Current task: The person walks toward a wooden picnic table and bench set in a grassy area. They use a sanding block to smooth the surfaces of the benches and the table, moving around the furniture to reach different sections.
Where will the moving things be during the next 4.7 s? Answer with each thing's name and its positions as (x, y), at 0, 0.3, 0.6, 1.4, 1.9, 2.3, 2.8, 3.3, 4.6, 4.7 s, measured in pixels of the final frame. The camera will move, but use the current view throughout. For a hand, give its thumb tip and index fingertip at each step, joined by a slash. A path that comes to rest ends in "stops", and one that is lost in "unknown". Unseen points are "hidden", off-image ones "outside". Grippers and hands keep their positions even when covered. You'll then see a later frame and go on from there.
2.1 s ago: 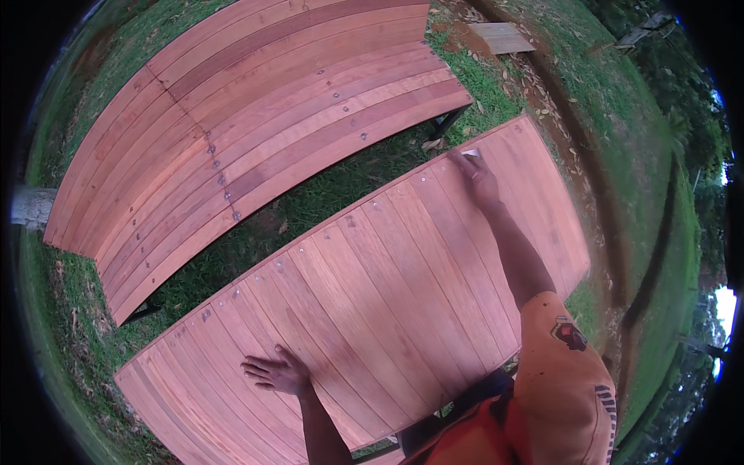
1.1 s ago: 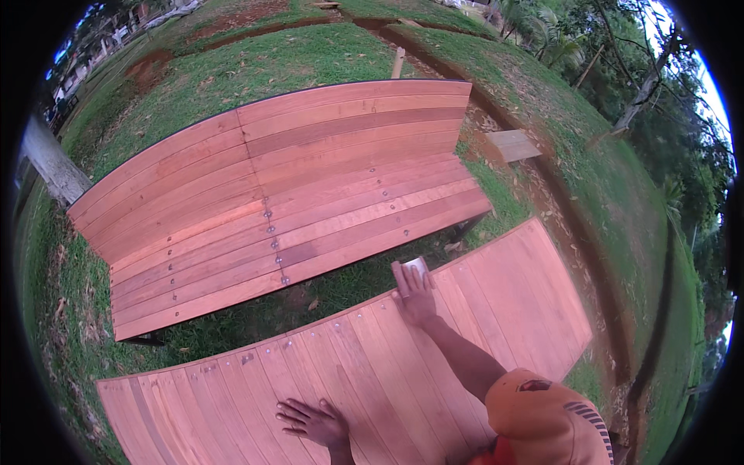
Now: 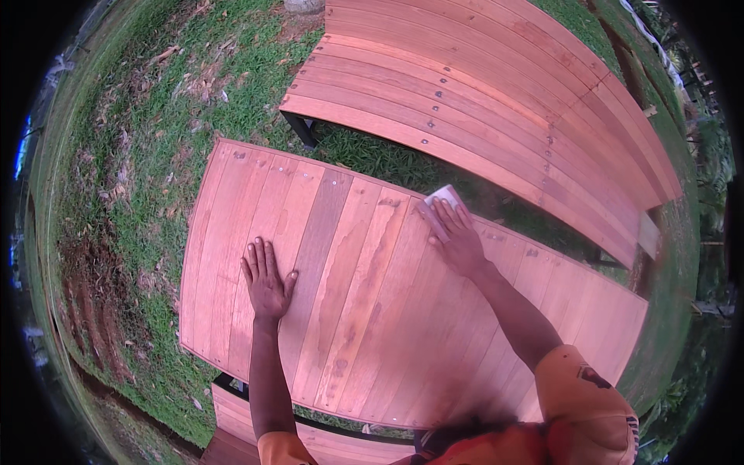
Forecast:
small sanding block with sandpaper: (443, 203) (398, 186) (363, 174) (304, 221) (415, 127) (525, 222) (521, 215) hidden (343, 387) (330, 381)
left hand: (295, 268)/(264, 241) (305, 267)/(275, 238) (307, 264)/(275, 236) (287, 256)/(249, 248) (272, 257)/(245, 248) (278, 266)/(240, 253) (285, 250)/(245, 237) (342, 420)/(336, 405) (387, 392)/(398, 373) (402, 389)/(413, 377)
right hand: (423, 234)/(423, 200) (400, 223)/(391, 193) (374, 212)/(360, 183) (310, 227)/(297, 198) (396, 160)/(394, 128) (512, 260)/(520, 229) (509, 249)/(516, 216) (507, 236)/(508, 205) (360, 412)/(336, 389) (349, 400)/(323, 384)

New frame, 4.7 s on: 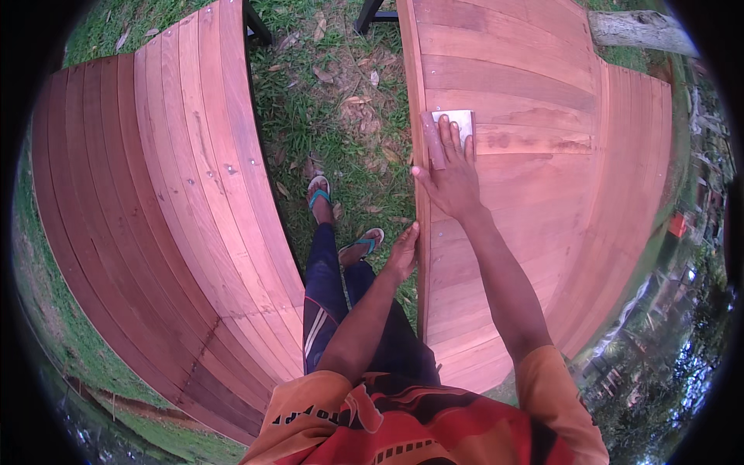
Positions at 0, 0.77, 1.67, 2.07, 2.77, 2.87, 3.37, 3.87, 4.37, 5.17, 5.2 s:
small sanding block with sandpaper: (450, 131) (386, 227) (422, 228) (415, 232) outside outside outside (366, 46) outside outside outside
left hand: (415, 219)/(430, 220) (402, 231)/(395, 220) (433, 223)/(403, 200) (433, 224)/(400, 203) outside outside outside (386, 49)/(352, 37) outside outside outside
right hand: (414, 168)/(431, 125) (487, 199)/(505, 180) (465, 194)/(501, 171) (460, 195)/(495, 172) (494, 53)/(529, 59) (488, 50)/(525, 57) (484, 49)/(522, 56) (494, 41)/(519, 55) outside (506, 34)/(535, 49) (506, 42)/(536, 59)

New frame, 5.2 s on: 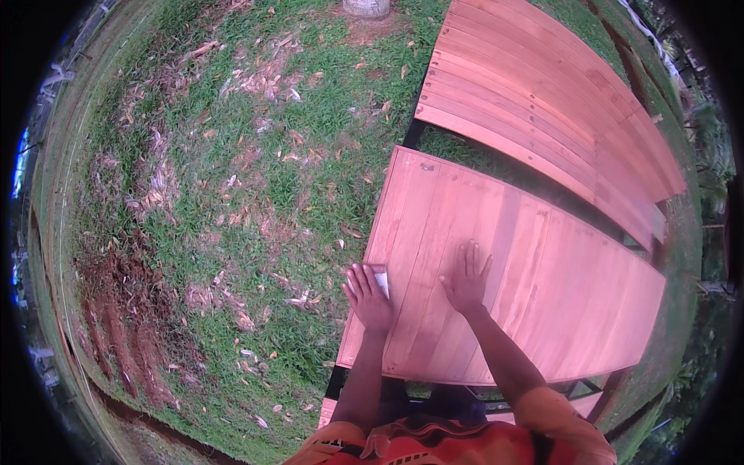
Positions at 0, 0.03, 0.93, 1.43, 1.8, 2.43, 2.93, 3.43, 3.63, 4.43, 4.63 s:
small sanding block with sandpaper: (374, 281) (379, 270) (412, 300) (428, 308) (570, 247) (503, 180) (388, 364) (363, 382) (323, 389) (330, 394) (324, 415)
left hand: (385, 281)/(367, 261) (390, 270)/(374, 248) (407, 304)/(404, 287) (420, 299)/(408, 285) (414, 310)/(379, 290) (422, 301)/(392, 280) (419, 377)/(392, 369) (363, 430)/(379, 441) (360, 426)/(376, 440) stops
right hand: (431, 279)/(449, 248) (437, 281)/(458, 251) (440, 279)/(457, 255) (443, 298)/(423, 289) (558, 234)/(567, 226) (475, 197)/(479, 175) (396, 376)/(384, 360) (366, 385)/(365, 379) (334, 387)/(320, 382) (333, 400)/(324, 393) (331, 411)/(320, 409)

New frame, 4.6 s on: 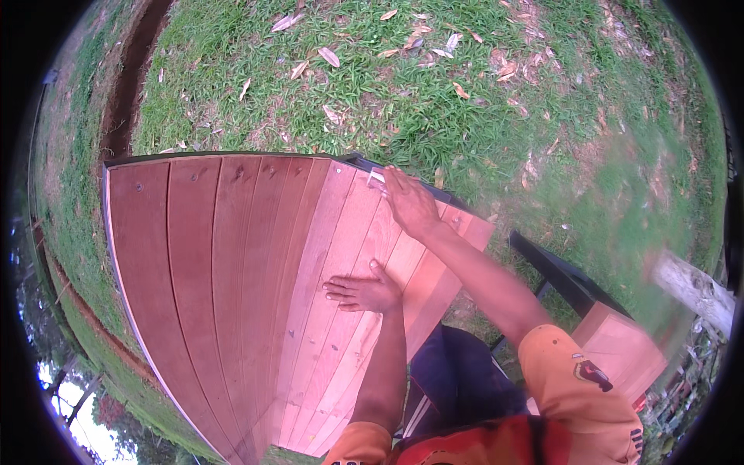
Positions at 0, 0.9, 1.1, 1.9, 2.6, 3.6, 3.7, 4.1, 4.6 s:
small sanding block with sandpaper: (380, 181) (421, 206) (376, 189) (497, 265) (502, 371) (583, 306) (579, 333) (579, 330) (585, 323)
left hand: (369, 257)/(328, 280) (369, 264)/(328, 287) (369, 266)/(328, 289) (346, 255)/(309, 279) (367, 217)/(321, 223) (576, 319)/(577, 312) (571, 335)/(581, 329) (559, 345)/(569, 336) (558, 341)/(572, 333)
right hand: (398, 199)/(398, 175) (419, 216)/(413, 189) (387, 204)/(382, 176) (490, 288)/(500, 260) (495, 376)/(506, 368) (544, 374)/(558, 377) stops

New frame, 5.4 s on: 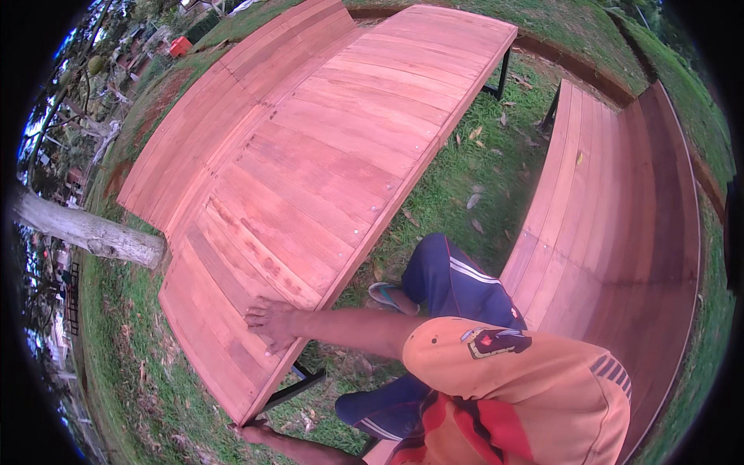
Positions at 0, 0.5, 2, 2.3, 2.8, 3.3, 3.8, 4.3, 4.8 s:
small sanding block with sandpaper: (237, 430) (380, 312) (435, 148) (426, 155) (441, 112) (403, 164) (403, 163) (539, 284) (541, 295)
left hand: (234, 426)/(238, 420) (375, 326)/(376, 316) (417, 206)/(388, 171) (401, 198)/(384, 160) (360, 171)/(345, 154) (296, 232)/(272, 226) (297, 229)/(274, 224) (286, 228)/(265, 220) (278, 225)/(246, 230)
right hand: (270, 354)/(250, 326) (385, 325)/(373, 306) (430, 156)/(441, 144) (426, 157)/(434, 144) (437, 127)/(442, 114) (397, 192)/(394, 175) (412, 178)/(408, 164) (532, 290)/(538, 273) (533, 300)/(539, 283)

